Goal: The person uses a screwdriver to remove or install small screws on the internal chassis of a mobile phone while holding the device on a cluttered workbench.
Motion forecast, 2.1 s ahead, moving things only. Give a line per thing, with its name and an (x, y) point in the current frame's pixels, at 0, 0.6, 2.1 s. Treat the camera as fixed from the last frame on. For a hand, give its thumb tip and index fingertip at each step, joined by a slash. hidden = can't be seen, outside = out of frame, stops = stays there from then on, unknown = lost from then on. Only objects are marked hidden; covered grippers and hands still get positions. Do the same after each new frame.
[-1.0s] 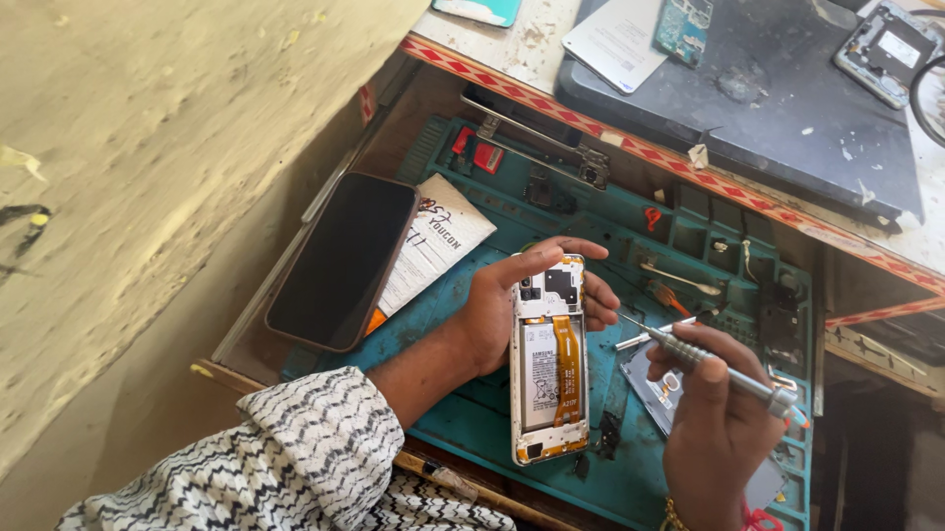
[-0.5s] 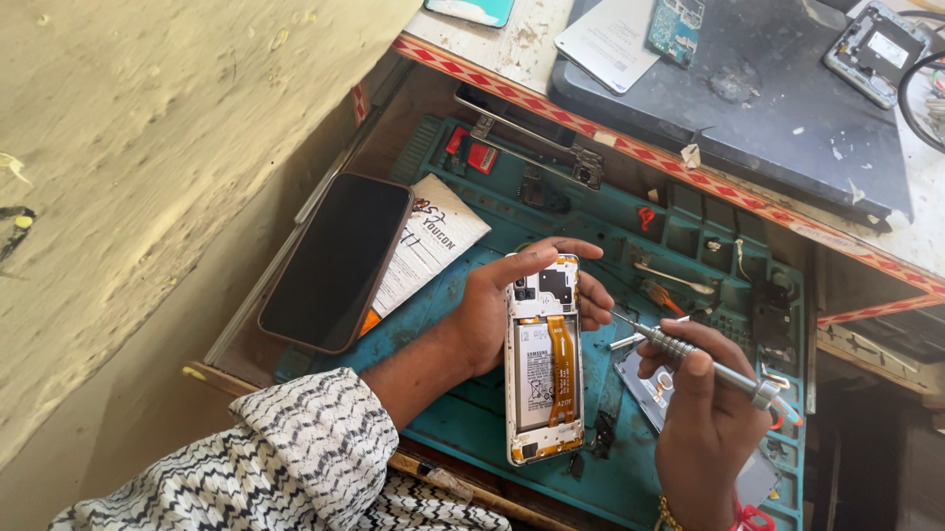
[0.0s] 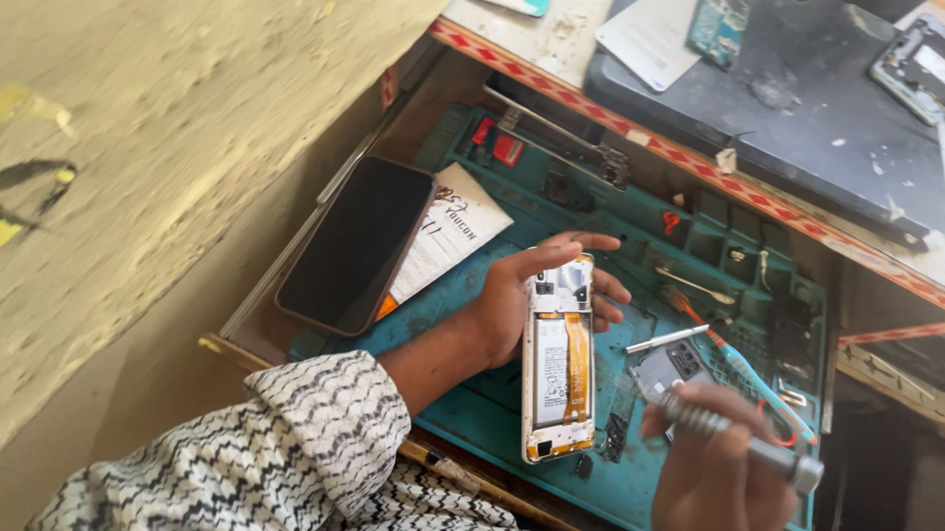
silver precision screwdriver: (731, 435) (647, 482) (638, 451)
right hand: (740, 434)/(695, 404) (636, 474)/(639, 444) (626, 458)/(638, 427)

